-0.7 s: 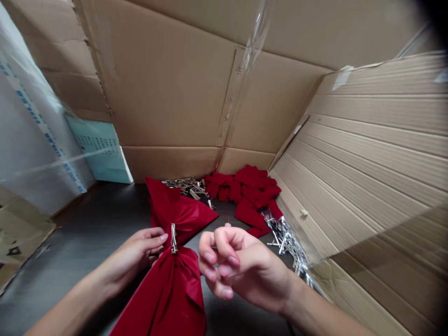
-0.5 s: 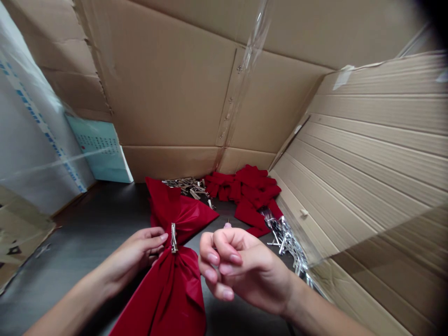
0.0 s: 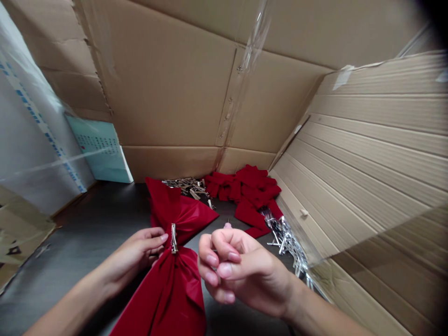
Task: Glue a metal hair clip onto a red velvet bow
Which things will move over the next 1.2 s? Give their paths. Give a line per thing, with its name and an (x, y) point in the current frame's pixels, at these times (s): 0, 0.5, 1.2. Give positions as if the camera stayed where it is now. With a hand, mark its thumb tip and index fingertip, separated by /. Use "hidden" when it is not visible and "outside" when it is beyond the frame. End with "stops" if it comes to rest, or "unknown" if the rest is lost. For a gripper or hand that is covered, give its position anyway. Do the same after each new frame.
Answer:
red velvet bow with metal clip: (175, 248) (176, 249) (166, 247)
right hand: (222, 282)/(239, 264) (222, 286)/(234, 260) (230, 320)/outside

